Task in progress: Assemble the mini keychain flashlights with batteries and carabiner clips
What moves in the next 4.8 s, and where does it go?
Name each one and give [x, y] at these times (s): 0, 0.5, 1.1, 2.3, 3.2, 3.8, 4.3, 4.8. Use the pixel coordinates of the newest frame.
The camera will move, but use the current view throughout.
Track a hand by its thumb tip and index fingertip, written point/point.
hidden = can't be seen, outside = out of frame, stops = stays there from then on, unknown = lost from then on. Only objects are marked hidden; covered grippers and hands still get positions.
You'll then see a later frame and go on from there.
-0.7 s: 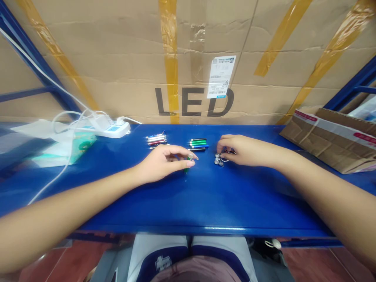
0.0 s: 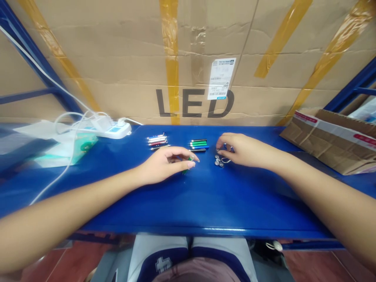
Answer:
green mini flashlight: [189, 163] [184, 157] [180, 165] [187, 168] [189, 175] [191, 168] [186, 156] [154, 131]
silver end cap with ring: hidden [198, 157] [196, 168] [198, 169] [201, 178] [199, 168] [194, 160] [162, 132]
left hand: [196, 165]/[198, 161] [197, 159]/[197, 164] [200, 173]/[189, 175] [203, 170]/[196, 180] [205, 178]/[202, 188] [197, 170]/[195, 174] [195, 156]/[193, 166] [158, 133]/[160, 131]
right hand: [220, 151]/[218, 151] [203, 161]/[198, 158] [200, 167]/[198, 170] [201, 167]/[204, 172] [204, 177]/[204, 188] [194, 163]/[210, 171] [202, 150]/[208, 166] [204, 159]/[201, 156]

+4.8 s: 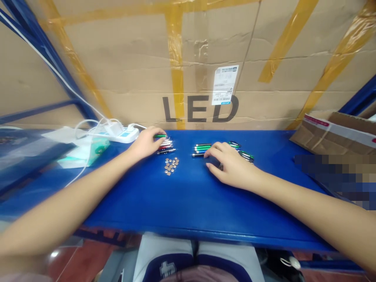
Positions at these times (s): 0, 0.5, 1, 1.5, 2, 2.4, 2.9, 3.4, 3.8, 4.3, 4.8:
black mini flashlight: [199, 155] [199, 155] [199, 155] [199, 155] [199, 155] [201, 157] [200, 157] [200, 159] [197, 169] [203, 165] [201, 164]
left hand: [164, 138]/[166, 136] [162, 139]/[167, 137] [163, 139]/[164, 137] [164, 141]/[164, 138] [165, 140]/[168, 139] [170, 149]/[173, 148] [178, 160]/[180, 158] stops
right hand: [208, 163]/[205, 160] [207, 164]/[204, 158] [207, 165]/[204, 156] [206, 166]/[201, 158] [208, 163]/[204, 155] [209, 162]/[208, 157] [204, 159]/[205, 159] [204, 157]/[206, 157] [199, 157]/[200, 162] [201, 155]/[205, 159] [198, 171]/[195, 168]

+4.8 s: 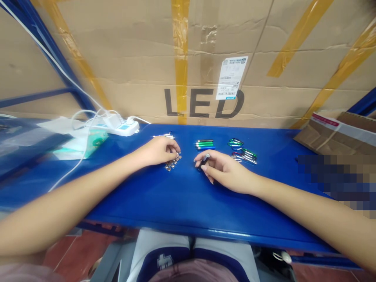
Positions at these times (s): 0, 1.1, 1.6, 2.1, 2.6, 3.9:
button cell battery: hidden hidden [191, 149] [199, 157] [191, 182] [197, 180]
left hand: [176, 156]/[179, 154] [175, 151]/[176, 152] [194, 146]/[191, 151] [202, 156]/[198, 161] [197, 150]/[193, 156] [197, 184]/[199, 179]
right hand: [200, 168]/[196, 164] [199, 168]/[195, 170] [197, 169]/[192, 169] [197, 171]/[196, 173] [196, 170]/[192, 171] [198, 164]/[197, 164]

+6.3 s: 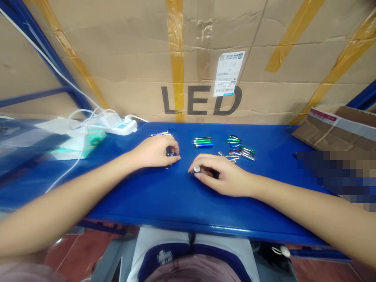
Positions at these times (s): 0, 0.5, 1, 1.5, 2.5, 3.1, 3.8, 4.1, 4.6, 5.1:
button cell battery: hidden [180, 153] [180, 153] [185, 149] [197, 166] [198, 167] [198, 167] [197, 167] hidden hidden
button cell battery: hidden hidden hidden hidden hidden [164, 154] [165, 152] [167, 152] [195, 165] [196, 163]
left hand: [179, 157]/[176, 156] [180, 156]/[179, 150] [181, 153]/[181, 153] [186, 149]/[185, 149] [196, 170]/[200, 165] [159, 154]/[162, 155] [162, 154]/[166, 153] [166, 153]/[166, 153] [196, 166]/[193, 164] [198, 166]/[195, 161]
right hand: [196, 174]/[190, 174] [197, 175]/[190, 175] [197, 175]/[190, 175] [196, 174]/[190, 175] [197, 173]/[197, 177] [196, 173]/[191, 174] [196, 173]/[191, 175] [196, 174]/[191, 175] [195, 174]/[195, 176] [195, 173]/[196, 176]

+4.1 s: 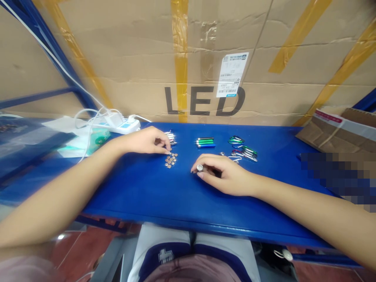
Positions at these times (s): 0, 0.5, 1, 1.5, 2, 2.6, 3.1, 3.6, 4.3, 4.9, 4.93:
black mini flashlight: [200, 169] [199, 168] [199, 168] [199, 166] [200, 167] [199, 166] [200, 167] [200, 164] [193, 154] stops
silver end cap with ring: hidden hidden hidden hidden hidden hidden hidden hidden [219, 157] [205, 153] [205, 154]
button cell battery: [169, 152] [198, 165] [199, 163] [199, 163] [200, 164] [199, 163] hidden hidden hidden hidden hidden
button cell battery: hidden hidden hidden hidden [175, 154] [188, 154] [199, 162] [200, 161] hidden hidden hidden
left hand: [169, 153]/[169, 153] [198, 165]/[195, 164] [200, 165]/[197, 160] [199, 172]/[203, 162] [174, 155]/[177, 153] [189, 156]/[188, 154] [200, 164]/[196, 160] [202, 171]/[199, 163] [199, 150]/[197, 147] [203, 158]/[205, 160] [204, 159]/[205, 161]
right hand: [198, 173]/[193, 174] [198, 174]/[197, 176] [197, 172]/[198, 175] [198, 171]/[200, 172] [198, 171]/[193, 171] [198, 171]/[193, 171] [198, 171]/[198, 174] [197, 170]/[196, 168] [222, 156]/[222, 156] [210, 156]/[206, 154] [210, 157]/[205, 155]

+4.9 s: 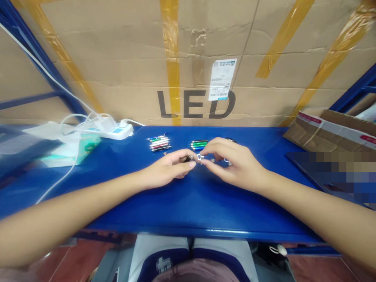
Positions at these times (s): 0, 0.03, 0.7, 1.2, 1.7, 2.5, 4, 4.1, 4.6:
black mini flashlight: [185, 160] [185, 160] [181, 164] [180, 164] [180, 164] [181, 164] [188, 172] stops
silver end cap with ring: [200, 157] [200, 158] [197, 167] [197, 168] [199, 168] [198, 169] [201, 174] [201, 173] [201, 178]
left hand: [198, 162]/[200, 163] [198, 163]/[200, 164] [199, 169]/[194, 171] [198, 172]/[188, 174] [199, 173]/[196, 171] [199, 176]/[197, 171] [201, 175]/[199, 184] [201, 175]/[199, 184] [203, 178]/[200, 190]
right hand: [204, 160]/[200, 158] [204, 161]/[200, 159] [202, 170]/[197, 167] [202, 173]/[197, 170] [201, 173]/[194, 170] [201, 171]/[197, 169] [207, 172]/[207, 181] [208, 172]/[207, 181] [209, 175]/[208, 187]

